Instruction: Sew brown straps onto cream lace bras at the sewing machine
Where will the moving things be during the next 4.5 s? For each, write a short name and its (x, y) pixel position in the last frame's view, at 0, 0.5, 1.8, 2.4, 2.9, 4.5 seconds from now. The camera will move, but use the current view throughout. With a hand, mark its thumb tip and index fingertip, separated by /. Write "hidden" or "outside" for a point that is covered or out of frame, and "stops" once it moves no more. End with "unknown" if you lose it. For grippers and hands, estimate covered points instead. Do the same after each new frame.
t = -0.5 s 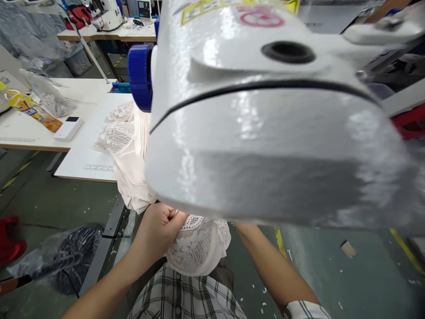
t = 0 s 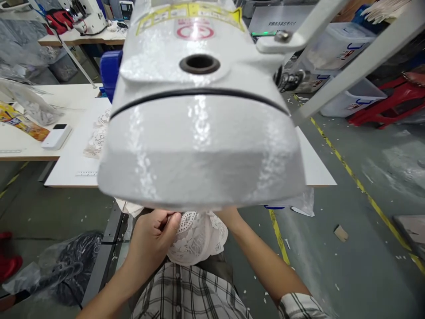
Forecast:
cream lace bra with brown straps: (197, 236) (195, 232) (207, 264) (204, 260) (211, 247) (258, 245)
left hand: (178, 214)/(182, 221) (173, 215)/(178, 213) (206, 248)/(207, 245) (204, 246)/(206, 246) (196, 236)/(189, 242) (240, 222)/(225, 221)

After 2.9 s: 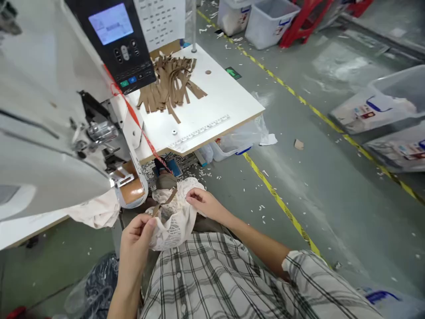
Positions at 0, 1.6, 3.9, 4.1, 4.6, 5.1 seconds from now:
cream lace bra with brown straps: (175, 218) (208, 195) (237, 169) (229, 188) outside (137, 309)
red and yellow handled scissors: hidden hidden (260, 182) (273, 193) (191, 300) (167, 267)
left hand: (153, 217)/(153, 225) (183, 186)/(177, 191) (205, 141)/(201, 148) (198, 170)/(195, 181) outside/(88, 302) (116, 292)/(124, 281)
right hand: (186, 198)/(187, 201) (229, 160)/(228, 162) (257, 180)/(258, 180) (271, 199)/(269, 186) (204, 307)/(181, 307) (179, 272)/(164, 270)

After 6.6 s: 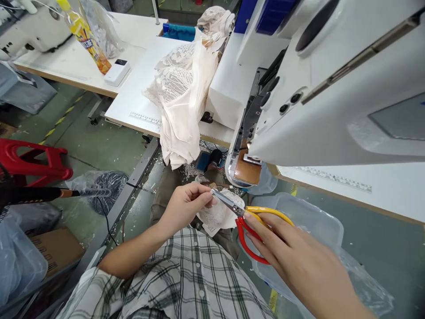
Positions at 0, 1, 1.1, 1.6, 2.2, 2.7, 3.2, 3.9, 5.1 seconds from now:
right hand: (266, 234)/(249, 217) (252, 236)/(248, 218) (252, 235)/(248, 218) (266, 237)/(248, 220) (247, 235)/(245, 218) (253, 234)/(245, 219) (251, 236)/(246, 220) (252, 234)/(249, 219) (248, 233)/(243, 218)

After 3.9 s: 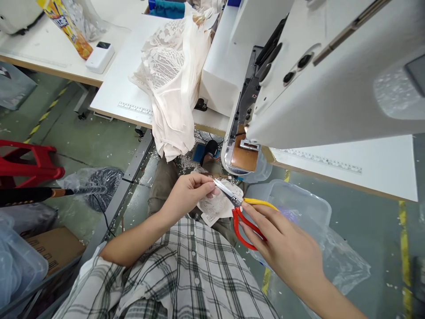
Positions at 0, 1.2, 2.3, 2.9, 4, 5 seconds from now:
red and yellow handled scissors: (242, 210) (238, 208) (246, 214) (246, 212) (245, 210) (309, 187)
left hand: (217, 184)/(218, 189) (214, 185)/(214, 193) (217, 184)/(218, 191) (218, 187)/(220, 191) (215, 185)/(216, 191) (214, 184)/(210, 194)
right hand: (249, 221)/(245, 206) (245, 220)/(240, 206) (252, 226)/(251, 211) (255, 223)/(253, 209) (275, 225)/(248, 208) (301, 198)/(306, 188)

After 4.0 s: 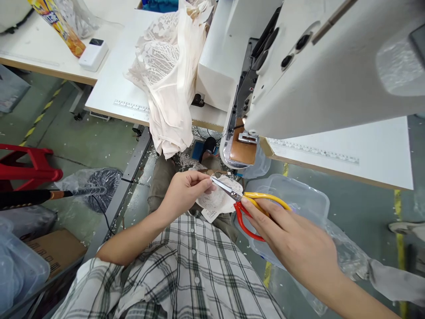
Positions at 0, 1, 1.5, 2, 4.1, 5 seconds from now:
cream lace bra with brown straps: (218, 197) (223, 193) (233, 196) (242, 198) (257, 177) (265, 176)
red and yellow handled scissors: (244, 203) (306, 179) (376, 136) stops
right hand: (274, 217)/(247, 201) (300, 190)/(304, 180) unknown

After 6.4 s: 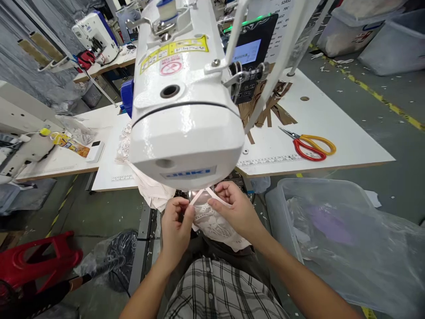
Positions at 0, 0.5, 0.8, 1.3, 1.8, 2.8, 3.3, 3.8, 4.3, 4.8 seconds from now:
cream lace bra with brown straps: (218, 219) (237, 231) (238, 226) (232, 227) (231, 228) (232, 230) (231, 229) (226, 259) (224, 259) (205, 240)
left hand: (192, 207)/(190, 205) (225, 221)/(234, 220) (206, 233)/(204, 253) (212, 264)/(205, 279) (214, 270)/(205, 283) (230, 301)/(213, 304) (229, 303)/(211, 305) (189, 221)/(202, 212) (220, 252)/(217, 256) (208, 252)/(206, 261)
right hand: (210, 198)/(215, 194) (242, 231)/(237, 233) (267, 226)/(262, 232) (262, 232)/(261, 238) (262, 237)/(259, 243) (263, 247)/(262, 257) (260, 244)/(261, 252) (227, 246)/(222, 252) (223, 252)/(220, 247) (231, 275)/(222, 279)

